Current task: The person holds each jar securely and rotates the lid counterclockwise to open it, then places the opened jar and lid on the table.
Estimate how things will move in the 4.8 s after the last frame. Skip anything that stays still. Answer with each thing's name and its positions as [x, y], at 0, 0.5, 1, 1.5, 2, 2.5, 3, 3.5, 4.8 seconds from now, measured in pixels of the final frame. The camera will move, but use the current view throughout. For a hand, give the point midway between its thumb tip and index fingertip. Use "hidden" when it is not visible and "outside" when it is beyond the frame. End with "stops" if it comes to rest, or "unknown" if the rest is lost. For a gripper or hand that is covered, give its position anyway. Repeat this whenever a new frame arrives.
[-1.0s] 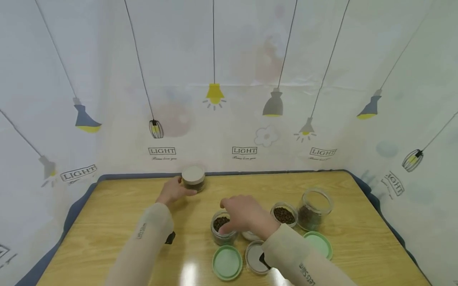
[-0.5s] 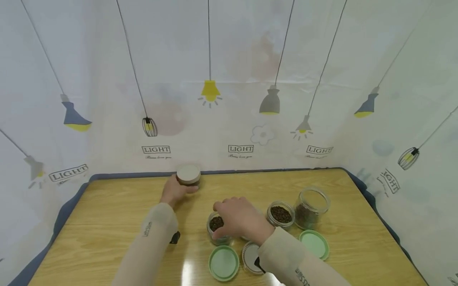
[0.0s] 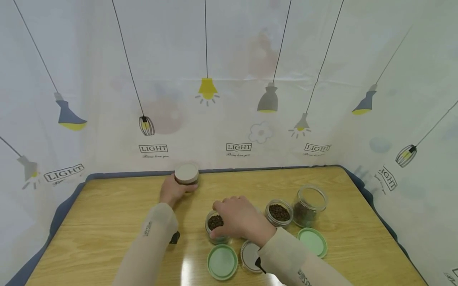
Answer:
small glass jar of dark contents: [187, 180] [186, 183] [184, 190] [185, 210] [189, 236] [189, 247] [196, 258] [203, 262] [218, 264]
white jar lid: [186, 172] [185, 175] [183, 181] [184, 199] [188, 225] [193, 238] [201, 250] [209, 254] [224, 256]
left hand: [192, 178] [191, 180] [189, 186] [189, 202] [193, 226] [199, 238] [206, 248] [214, 256] [230, 255]
right hand: [214, 218] [214, 220] [213, 221] [209, 224] [200, 226] [193, 237] [197, 248] [205, 252] [220, 253]

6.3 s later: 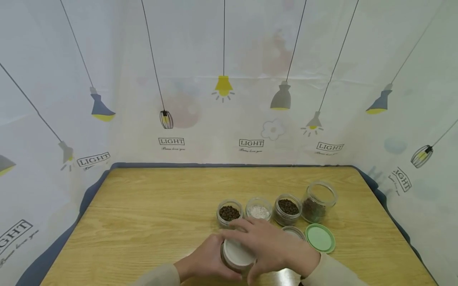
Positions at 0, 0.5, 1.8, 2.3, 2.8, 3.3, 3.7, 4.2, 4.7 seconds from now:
right hand: [232, 248] [230, 238] [231, 239] [232, 250] [229, 248] [231, 243] [233, 249] [232, 237] [237, 246]

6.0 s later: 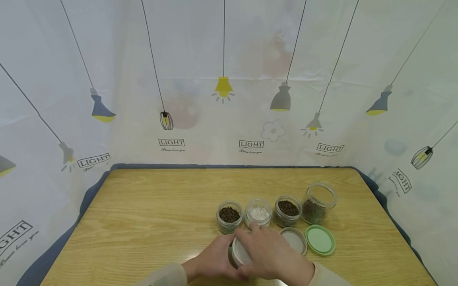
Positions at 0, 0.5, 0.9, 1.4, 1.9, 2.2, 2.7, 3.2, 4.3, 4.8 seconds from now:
small glass jar of dark contents: [242, 256] [243, 261] [242, 261] [240, 260] [229, 257] [220, 254] [204, 244] [195, 238] [190, 241] [189, 241]
white jar lid: [247, 249] [247, 253] [247, 252] [248, 249] [245, 245] [241, 240] [233, 242] [226, 236] [215, 227] [213, 224]
left hand: [250, 252] [250, 255] [250, 254] [248, 254] [236, 251] [226, 249] [210, 241] [202, 235] [197, 237] [196, 238]
right hand: [236, 249] [237, 253] [240, 253] [244, 248] [239, 241] [236, 237] [225, 238] [220, 233] [209, 225] [208, 223]

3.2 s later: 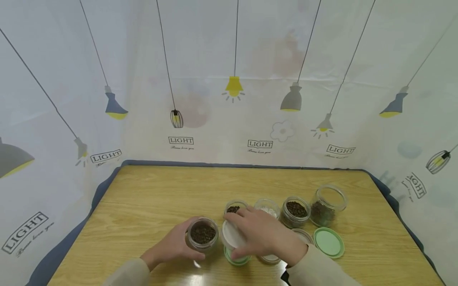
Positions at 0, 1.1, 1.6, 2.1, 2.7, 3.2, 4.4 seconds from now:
small glass jar of dark contents: [203, 236] [198, 238] [197, 239] [188, 239] [183, 229] [184, 226] [188, 221]
white jar lid: [234, 234] [223, 226] [222, 222] [214, 222] [210, 250] [209, 255] [209, 254]
left hand: [210, 233] [205, 235] [204, 236] [195, 234] [191, 226] [192, 222] [196, 217]
right hand: [228, 231] [218, 223] [216, 221] [210, 219] [207, 243] [207, 248] [210, 249]

